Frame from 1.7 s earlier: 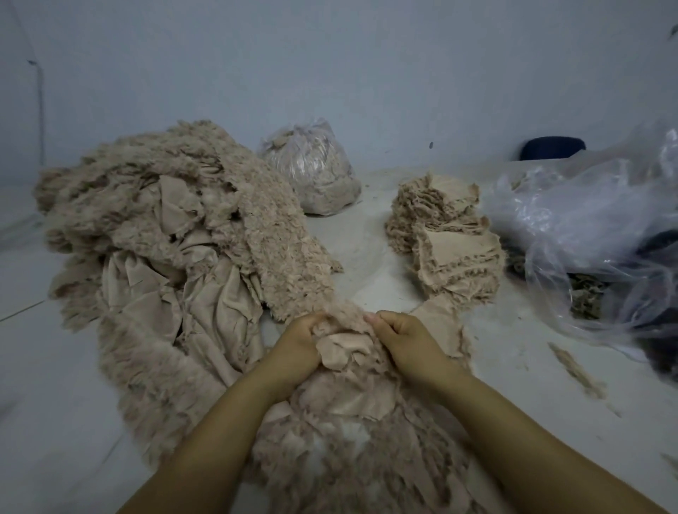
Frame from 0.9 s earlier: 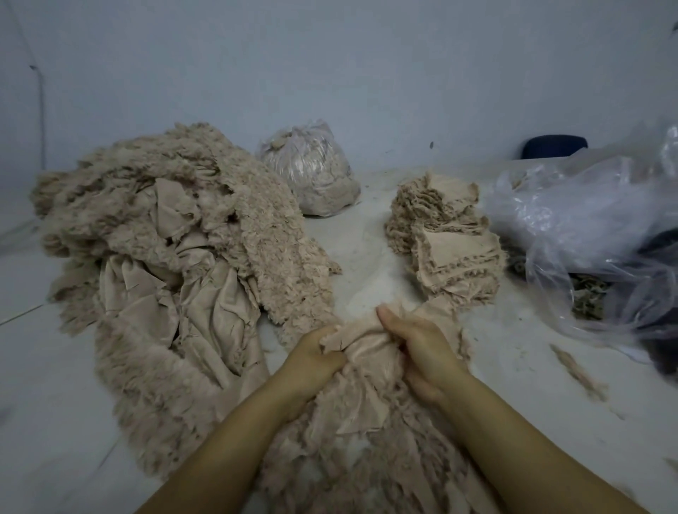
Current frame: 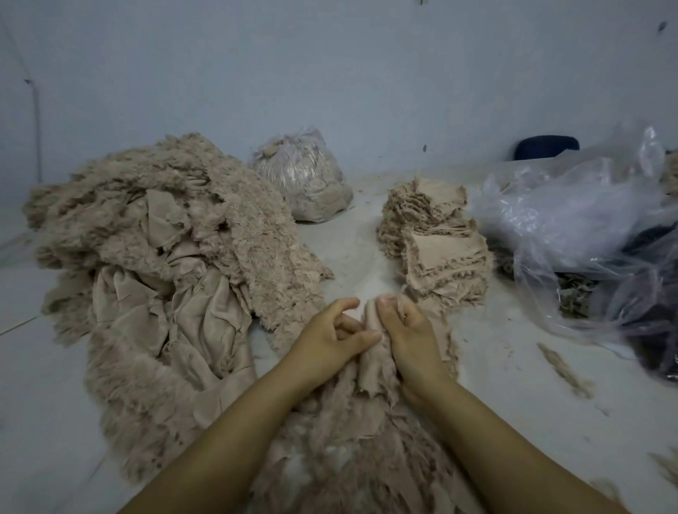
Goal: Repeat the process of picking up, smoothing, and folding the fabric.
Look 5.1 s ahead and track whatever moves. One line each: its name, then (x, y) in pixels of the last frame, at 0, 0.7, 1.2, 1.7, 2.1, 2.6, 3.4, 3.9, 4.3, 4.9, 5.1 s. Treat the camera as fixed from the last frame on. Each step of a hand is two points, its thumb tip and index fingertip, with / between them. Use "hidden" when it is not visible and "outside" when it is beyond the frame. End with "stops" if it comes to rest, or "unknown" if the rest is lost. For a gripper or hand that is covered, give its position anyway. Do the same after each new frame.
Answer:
beige plush fabric piece: (374, 339) (349, 343) (336, 306) (408, 315) (410, 326) (424, 336) (424, 336) (424, 336) hidden hidden hidden
beige plush fabric piece: hidden hidden hidden hidden hidden (320, 378) (364, 370) (352, 345) (361, 357) (392, 319) (398, 333)
tangle of beige fur offcuts: (355, 456) (356, 441) (347, 432) (367, 440) (367, 440) (369, 477) outside (388, 505) stops
left hand: (383, 328)/(368, 304) (362, 295)/(344, 298) (334, 268)/(320, 284) (383, 286)/(370, 297) (366, 315)/(361, 319) (324, 339)/(322, 351) (356, 343)/(357, 336) (325, 299)/(334, 318) (364, 303)/(365, 332) (360, 295)/(356, 310) (347, 327)/(342, 322)
right hand: (380, 297)/(375, 313) (411, 288)/(399, 308) (388, 331)/(408, 345) (421, 288)/(421, 305) (422, 293)/(426, 301) (354, 377)/(378, 372) (366, 330)/(383, 351) (389, 321)/(401, 353) (369, 313)/(376, 334) (406, 279)/(424, 309) (410, 292)/(424, 297)

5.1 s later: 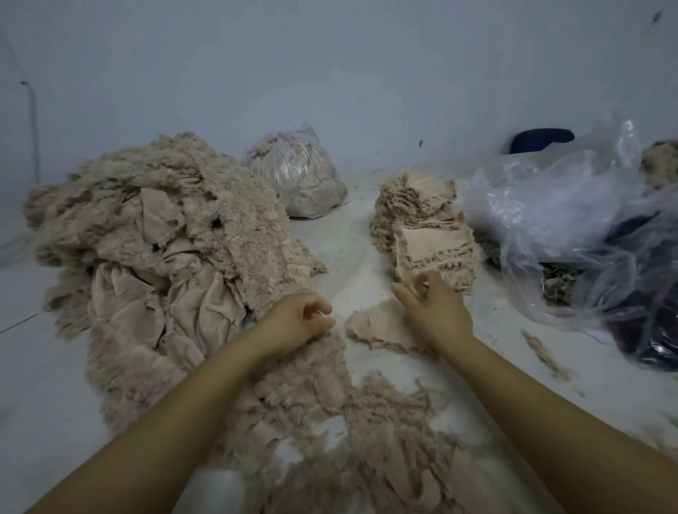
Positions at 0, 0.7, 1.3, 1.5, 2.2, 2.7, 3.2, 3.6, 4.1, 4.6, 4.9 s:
beige plush fabric piece: (386, 323) (412, 323) (412, 323) (412, 323) hidden hidden hidden hidden hidden hidden hidden
beige plush fabric piece: hidden (314, 374) (314, 359) (331, 338) (382, 335) (365, 351) (381, 320) (392, 320) (407, 320) (427, 320) (427, 320)
beige plush fabric piece: hidden hidden hidden hidden (287, 315) (302, 281) (302, 316) (318, 303) (348, 313) (337, 343) (352, 335)
tangle of beige fur offcuts: (355, 440) (346, 483) (341, 467) (344, 463) (355, 460) (355, 456) (356, 456) (359, 450) (363, 455) stops
left hand: (336, 318)/(332, 314) (319, 314)/(313, 329) (316, 312)/(316, 313) (284, 303)/(308, 302) (265, 288)/(280, 290) (320, 283)/(330, 282) (309, 283)/(314, 304) (307, 280)/(324, 306) (323, 293)/(334, 297) (307, 287)/(316, 318) (340, 295)/(350, 330)
right hand: (398, 284)/(411, 289) (337, 312)/(348, 328) (314, 323)/(330, 328) (357, 304)/(346, 314) (396, 284)/(392, 322) (369, 294)/(384, 320) (387, 270)/(394, 296) (418, 278)/(420, 292) (387, 282)/(391, 310) (345, 305)/(349, 318) (362, 297)/(359, 299)

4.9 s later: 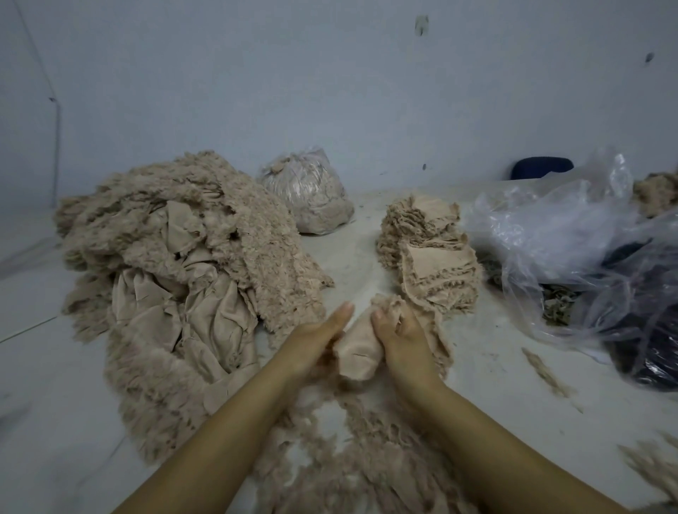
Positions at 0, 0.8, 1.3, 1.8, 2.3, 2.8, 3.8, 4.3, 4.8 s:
beige plush fabric piece: (362, 343) (367, 328) (401, 321) (427, 356) (466, 333) stops
beige plush fabric piece: hidden hidden hidden hidden hidden hidden hidden (339, 352) (357, 341)
tangle of beige fur offcuts: (366, 466) (366, 466) (366, 466) (366, 466) (366, 466) (366, 479) (491, 490) hidden hidden
large beige faux fur sheet: (178, 346) (178, 346) (178, 346) (178, 346) (178, 346) (178, 346) (218, 342) stops
left hand: (354, 305)/(360, 340) (343, 306)/(351, 312) (375, 303)/(375, 309) (420, 349)/(413, 345) (385, 341)/(383, 327) (277, 409)/(274, 406) (315, 346)/(327, 342) (334, 323)/(326, 336) (348, 335)/(347, 328)
right hand: (372, 309)/(369, 310) (417, 297)/(409, 312) (407, 291)/(418, 291) (445, 343)/(441, 331) (521, 349)/(514, 335) (353, 434)/(342, 429) (364, 383)/(375, 389) (348, 326)/(349, 337) (375, 303)/(370, 326)

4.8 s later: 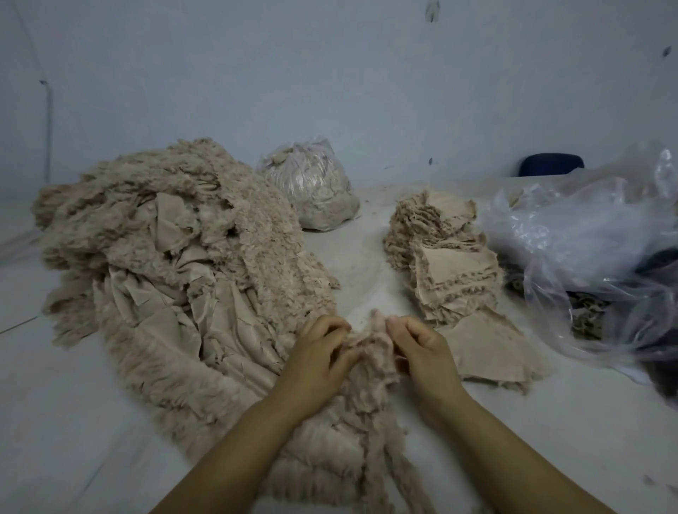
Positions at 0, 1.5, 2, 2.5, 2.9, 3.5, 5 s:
beige plush fabric piece: (368, 355) (368, 358) (390, 354) (390, 361) (418, 380) (400, 359) (473, 339)
large beige faux fur sheet: (212, 360) (198, 358) stops
left hand: (357, 347)/(356, 339) (362, 309)/(369, 325) (380, 325)/(380, 351) (365, 327)/(364, 341) (378, 308)/(379, 324) (368, 316)/(376, 316) (431, 323)/(435, 344)
right hand: (389, 313)/(383, 340) (364, 326)/(372, 344) (406, 305)/(397, 320) (397, 313)/(413, 335) (394, 325)/(408, 339) (397, 337)/(399, 346) (491, 313)/(503, 313)

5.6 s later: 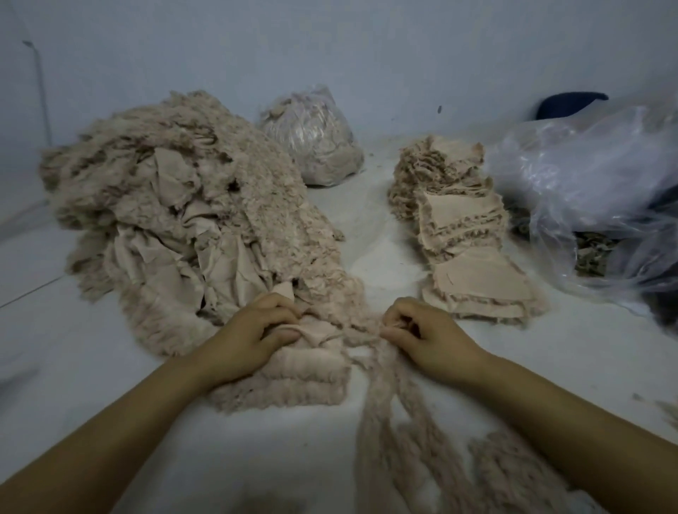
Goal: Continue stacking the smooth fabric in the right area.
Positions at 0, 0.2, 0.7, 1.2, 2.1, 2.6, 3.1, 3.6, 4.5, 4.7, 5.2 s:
beige plush fabric piece: hidden hidden (341, 327) (365, 333) (385, 323) (416, 277) (414, 289) (475, 270) (483, 276) stops
beige plush fabric piece: hidden hidden hidden hidden hidden hidden hidden hidden (354, 351) (377, 325) (368, 327)
large beige faux fur sheet: (207, 302) (204, 300) (214, 296) (234, 303) (232, 304) (217, 310) (218, 307) (219, 299) stops
left hand: (298, 329)/(300, 332) (307, 312)/(308, 322) (302, 314)/(315, 314) (327, 296)/(309, 320) (362, 307)/(349, 320) (377, 312)/(362, 336) (402, 287)/(397, 309) (354, 280)/(353, 304) (335, 312)/(326, 333) (302, 293)/(292, 319) (350, 280)/(352, 302)
right hand: (381, 328)/(395, 335) (348, 326)/(366, 340) (362, 312)/(378, 323) (372, 294)/(385, 315) (368, 283)/(386, 293) (436, 234)/(427, 245) (409, 249)/(406, 259) (482, 233)/(489, 255) (328, 303)/(345, 323) (369, 284)/(387, 306) (361, 282)/(375, 307)

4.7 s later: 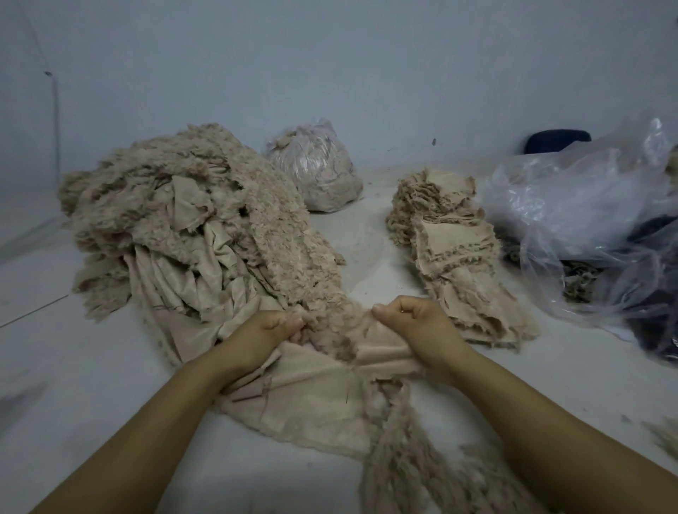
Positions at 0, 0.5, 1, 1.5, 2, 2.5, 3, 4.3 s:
beige plush fabric piece: (379, 344) (370, 346) (377, 343) (337, 308) (352, 282) (364, 273) (449, 283) (476, 308)
left hand: (307, 314)/(297, 339) (353, 302)/(355, 322) (373, 292)/(373, 308) (320, 265)/(334, 274) (327, 234)/(339, 236) (351, 229)/(362, 236) (409, 254)/(410, 284) (309, 335)/(311, 345)
right hand: (371, 305)/(388, 326) (363, 303)/(377, 328) (377, 283)/(382, 324) (332, 351)/(338, 349) (325, 377)/(329, 376) (394, 331)/(373, 308) (474, 248)/(467, 256) (315, 377)/(332, 365)

